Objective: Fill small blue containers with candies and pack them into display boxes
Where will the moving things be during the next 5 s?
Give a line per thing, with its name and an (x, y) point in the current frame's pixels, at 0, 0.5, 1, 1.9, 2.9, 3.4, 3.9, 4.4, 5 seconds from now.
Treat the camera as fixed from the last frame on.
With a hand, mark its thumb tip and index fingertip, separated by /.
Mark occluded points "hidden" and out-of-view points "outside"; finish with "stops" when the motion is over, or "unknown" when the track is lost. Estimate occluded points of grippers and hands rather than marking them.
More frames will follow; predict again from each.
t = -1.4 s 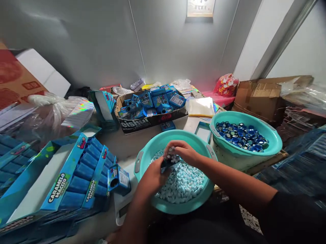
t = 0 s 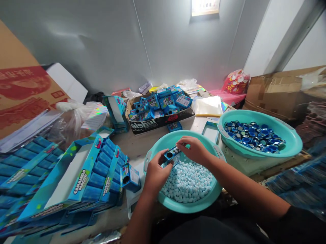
small blue candy container: (172, 157) (169, 157) (164, 160) (163, 157) (162, 153) (159, 149) (140, 141) (145, 148) (139, 153)
left hand: (172, 161)/(169, 150) (173, 161)/(170, 150) (170, 157)/(166, 150) (165, 157)/(157, 150) (164, 157)/(157, 151) (157, 156)/(153, 153) (137, 138)/(135, 135) (140, 154)/(141, 148) (121, 169)/(114, 180)

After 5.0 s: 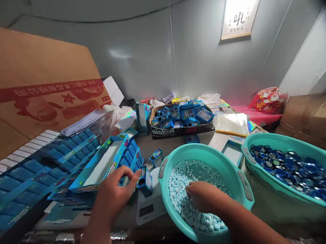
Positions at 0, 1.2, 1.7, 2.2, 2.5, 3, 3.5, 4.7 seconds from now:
left hand: (140, 171)/(133, 179) (184, 210)/(186, 206) unknown
right hand: (198, 202)/(192, 202) (202, 197)/(193, 193) unknown

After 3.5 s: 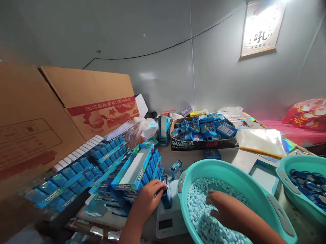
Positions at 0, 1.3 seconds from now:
left hand: (163, 188)/(168, 189) (180, 215)/(183, 202)
right hand: (212, 214)/(207, 210) (222, 225)/(219, 219)

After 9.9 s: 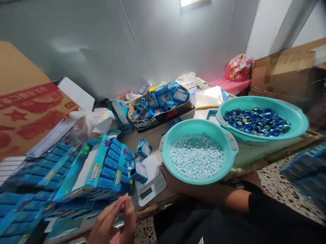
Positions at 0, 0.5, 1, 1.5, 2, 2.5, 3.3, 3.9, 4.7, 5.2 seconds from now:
small blue candy container: (138, 171) (138, 171) (138, 171) (138, 171) (138, 171) (138, 173) (141, 164) (138, 172) (133, 171) (138, 170)
left hand: (135, 201)/(124, 192) (117, 197)/(99, 201) (121, 190)/(111, 195) (135, 196)/(127, 199) (139, 201)/(138, 207) (146, 173)/(129, 171) (140, 170)/(139, 155) (146, 175)/(130, 169) (133, 176)/(124, 169) (143, 174)/(128, 166)

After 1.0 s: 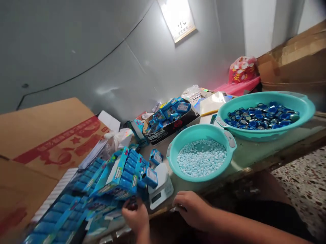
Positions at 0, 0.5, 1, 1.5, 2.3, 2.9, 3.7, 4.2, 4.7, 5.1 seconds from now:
small blue candy container: (149, 177) (149, 177) (149, 177) (150, 177) (152, 169) (151, 178) (144, 174) (150, 176) (157, 162) (153, 175)
left hand: (138, 195)/(131, 201) (150, 202)/(144, 205) (154, 206)/(153, 212) (157, 178)/(143, 177) (152, 175)/(150, 162) (158, 180)/(144, 176) (144, 179)/(138, 174) (155, 179)/(142, 172) (154, 171)/(155, 157) (159, 181)/(154, 177)
right hand: (174, 209)/(171, 216) (194, 151)/(191, 148) (180, 184)/(175, 176) (192, 197)/(179, 181) (185, 204)/(180, 189) (181, 196)/(182, 193) (180, 192)/(183, 192) (180, 194)/(183, 194) stops

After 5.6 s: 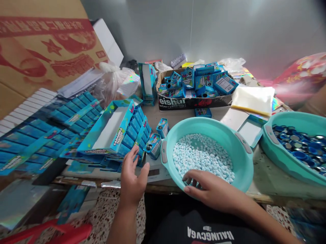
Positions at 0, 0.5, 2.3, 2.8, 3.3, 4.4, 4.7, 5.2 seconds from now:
small blue candy container: (154, 146) (154, 146) (154, 143) (151, 159) hidden (116, 95) (119, 98) (117, 96)
left hand: (147, 161)/(138, 147) (145, 155)/(138, 143) (151, 147)/(151, 136) (161, 161)/(160, 164) (111, 137)/(99, 128) (120, 141)/(117, 152) (123, 141)/(119, 151) (154, 155)/(159, 152)

